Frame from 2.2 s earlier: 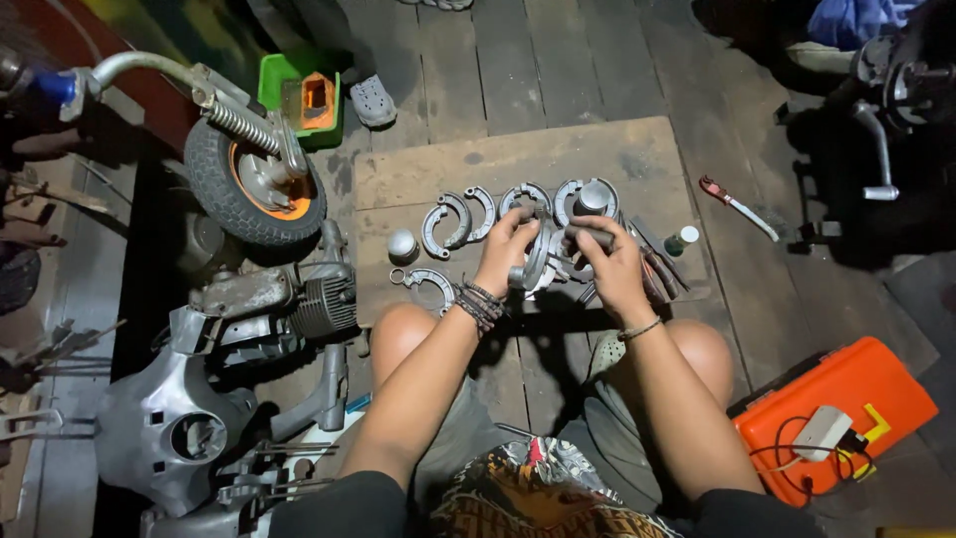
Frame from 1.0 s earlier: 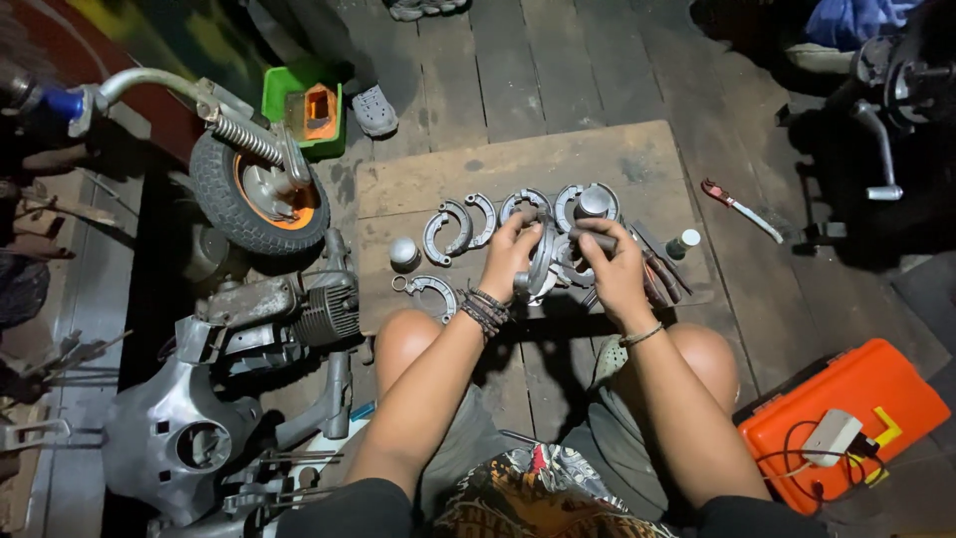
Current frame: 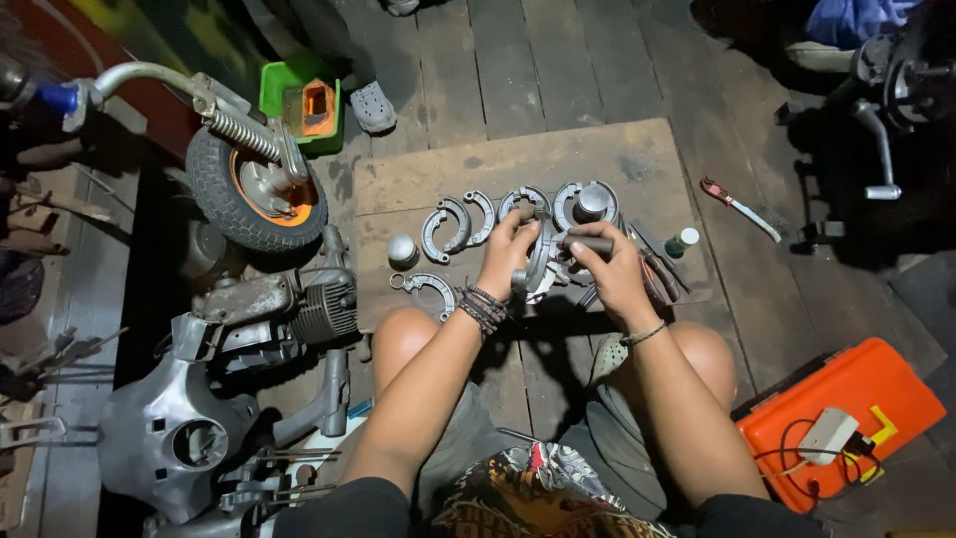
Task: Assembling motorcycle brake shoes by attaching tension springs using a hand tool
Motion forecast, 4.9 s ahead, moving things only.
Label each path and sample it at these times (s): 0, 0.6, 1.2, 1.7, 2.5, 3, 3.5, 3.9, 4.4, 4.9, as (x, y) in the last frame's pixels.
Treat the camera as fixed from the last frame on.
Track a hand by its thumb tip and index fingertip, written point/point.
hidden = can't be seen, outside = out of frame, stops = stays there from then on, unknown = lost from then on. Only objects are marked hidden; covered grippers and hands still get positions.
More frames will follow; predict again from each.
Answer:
right hand: (573, 243)/(576, 228) (576, 241)/(580, 228) (574, 243)/(576, 229) (586, 230)/(586, 219) (588, 231)/(582, 224) (585, 229)/(579, 221) stops

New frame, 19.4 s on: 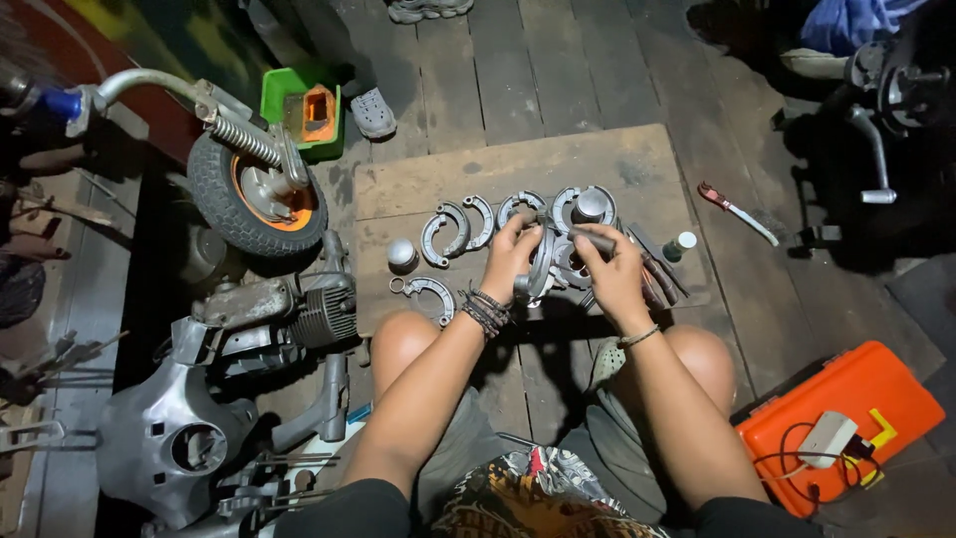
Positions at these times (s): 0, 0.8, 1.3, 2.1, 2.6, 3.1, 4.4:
curved metal brake shoe: (541, 263) (536, 258) (535, 257) (537, 259) (532, 228) (537, 241) (535, 244)
left hand: (537, 227)/(538, 215) (530, 224)/(531, 210) (530, 225)/(530, 208) (534, 226)/(536, 212) (523, 196)/(526, 193) (530, 208)/(529, 193) (525, 216)/(524, 196)

